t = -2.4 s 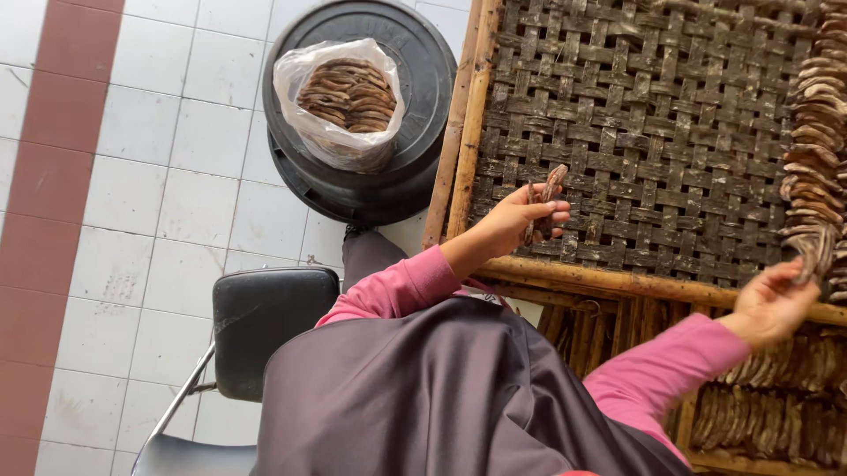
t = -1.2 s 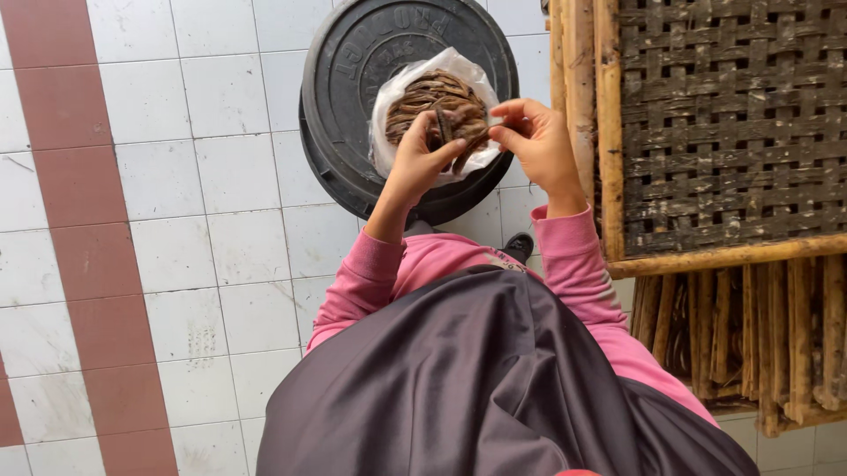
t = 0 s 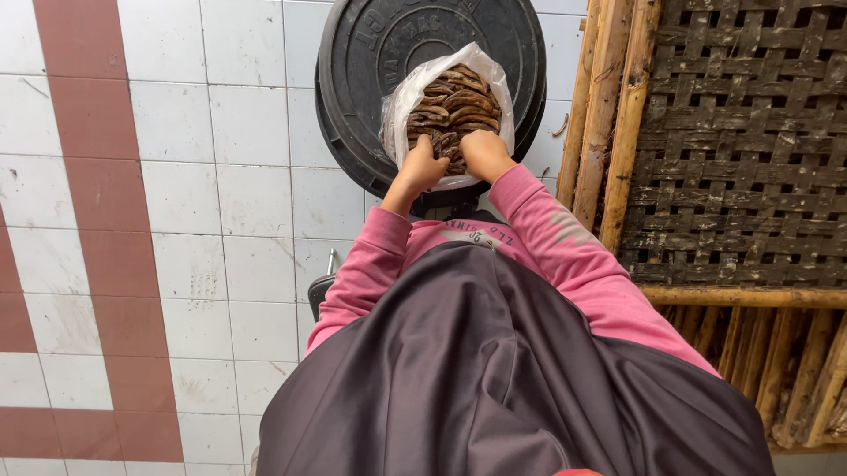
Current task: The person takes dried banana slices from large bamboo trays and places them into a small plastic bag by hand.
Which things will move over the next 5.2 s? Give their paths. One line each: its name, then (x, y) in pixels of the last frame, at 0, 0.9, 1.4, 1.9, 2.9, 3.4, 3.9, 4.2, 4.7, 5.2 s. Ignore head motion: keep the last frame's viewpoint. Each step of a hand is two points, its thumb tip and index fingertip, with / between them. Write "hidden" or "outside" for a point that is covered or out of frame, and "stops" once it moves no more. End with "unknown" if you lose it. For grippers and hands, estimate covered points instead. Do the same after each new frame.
bunch of dried banana slices: (441, 145) (427, 118) (420, 120) (439, 126) (433, 121) (446, 122) (434, 115) (451, 121) (446, 121) (460, 118)
left hand: (446, 157)/(431, 146) (440, 129)/(435, 111) (441, 121)/(429, 106) (460, 137)/(436, 110) (443, 121)/(437, 107) (450, 130)/(445, 110) (442, 121)/(436, 102) (460, 132)/(449, 107) (445, 117)/(440, 102) (451, 127)/(449, 112)
right hand: (473, 161)/(470, 156) (465, 131)/(460, 122) (470, 154)/(475, 149) (457, 123)/(456, 113) (465, 160)/(459, 152) (470, 127)/(474, 103) (477, 147)/(471, 146) (469, 124)/(469, 113) (466, 140)/(464, 135) (476, 126)/(471, 109)

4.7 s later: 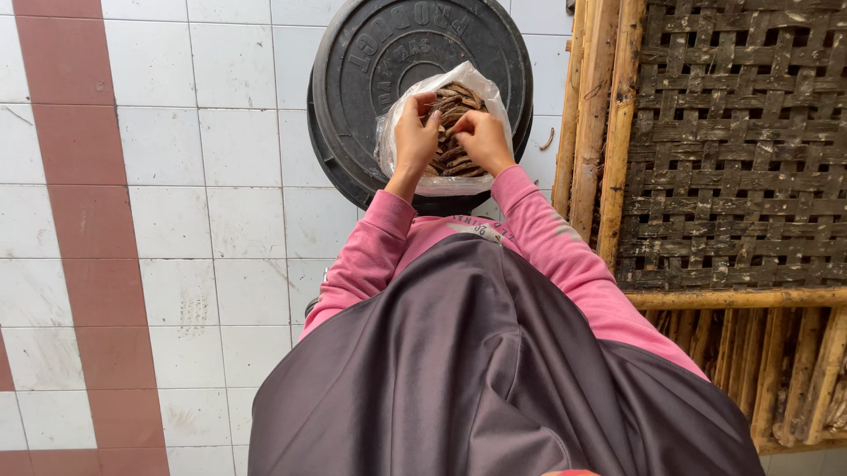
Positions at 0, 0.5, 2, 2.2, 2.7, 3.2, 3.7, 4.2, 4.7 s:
left hand: (437, 111)/(431, 97) (443, 121)/(440, 107) (724, 186)/(748, 166) (807, 205)/(831, 187) outside outside outside outside outside
right hand: (458, 135)/(456, 130) (467, 119)/(462, 103) (817, 218)/(840, 212) outside outside outside outside outside outside

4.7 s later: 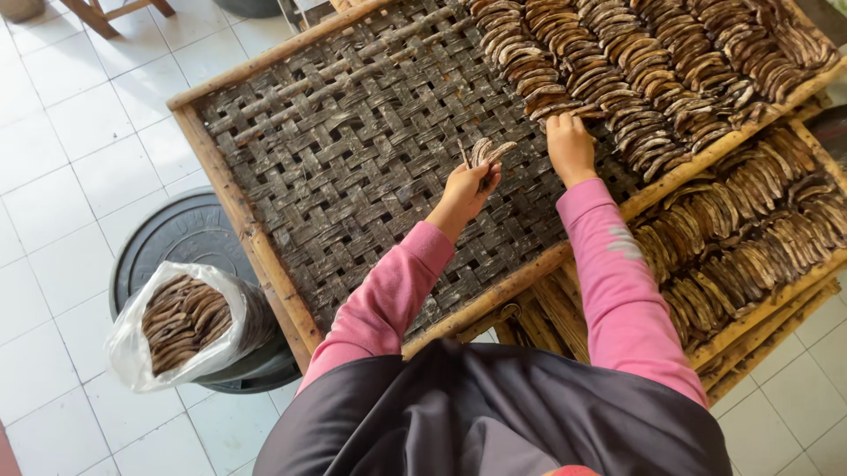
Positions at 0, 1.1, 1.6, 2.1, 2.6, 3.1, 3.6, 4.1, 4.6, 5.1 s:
bunch of dried banana slices: (484, 157) (251, 268) (144, 282) (183, 276) (194, 274) (189, 278) (204, 275) (200, 277) (198, 275) (187, 274)
left hand: (484, 161)/(488, 161) (261, 275)/(265, 259) (151, 289)/(154, 278) (181, 283)/(190, 275) (201, 277)/(204, 271) (202, 282)/(192, 277) (216, 283)/(203, 274) (210, 279)/(201, 274) (206, 279)/(199, 272) (194, 278)/(190, 269)
right hand: (557, 127)/(555, 125) (266, 266)/(271, 251) (236, 270)/(233, 266) (255, 265)/(255, 267) (205, 267)/(202, 259) (246, 267)/(244, 267) (226, 268)/(215, 250) (249, 258)/(252, 260) (206, 262)/(207, 255) (247, 250)/(250, 251)

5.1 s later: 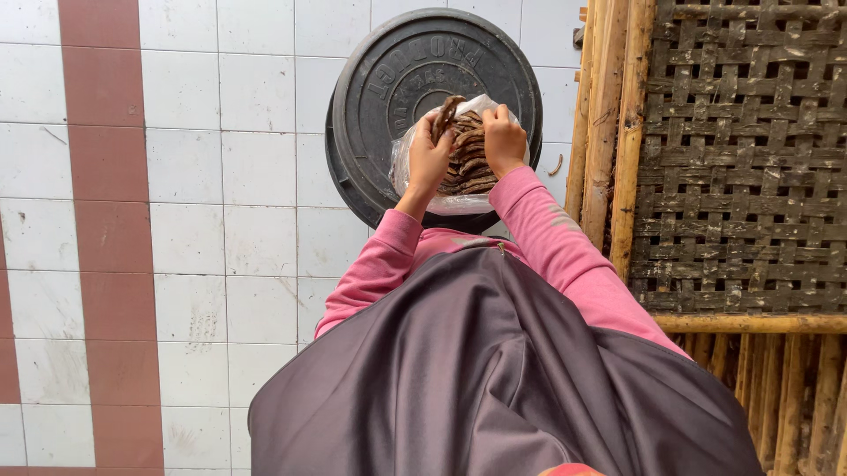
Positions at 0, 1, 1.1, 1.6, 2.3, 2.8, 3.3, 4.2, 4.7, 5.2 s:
small clear plastic bag of banana slices: (459, 155) (459, 155) (459, 155) (459, 155) (465, 172) (482, 178) (477, 178) (473, 164) (474, 158) (478, 169)
bunch of dried banana slices: (445, 119) (440, 117) (440, 116) (439, 110) (486, 81) (504, 98) (504, 103) hidden hidden hidden
left hand: (451, 128)/(448, 115) (443, 123)/(439, 111) (442, 122)/(437, 109) (442, 116)/(438, 102) (477, 114)/(488, 77) (486, 113)/(501, 98) (492, 110)/(500, 98) (477, 119)/(486, 86) (475, 107)/(484, 88) (478, 113)/(485, 95)
right hand: (489, 120)/(490, 122) (487, 121)/(487, 122) (488, 124)/(488, 125) (450, 155)/(450, 151) (486, 140)/(487, 135) (491, 149)/(488, 141) (471, 154)/(480, 133) (496, 127)/(497, 121) (478, 144)/(479, 142) (468, 162)/(469, 160)

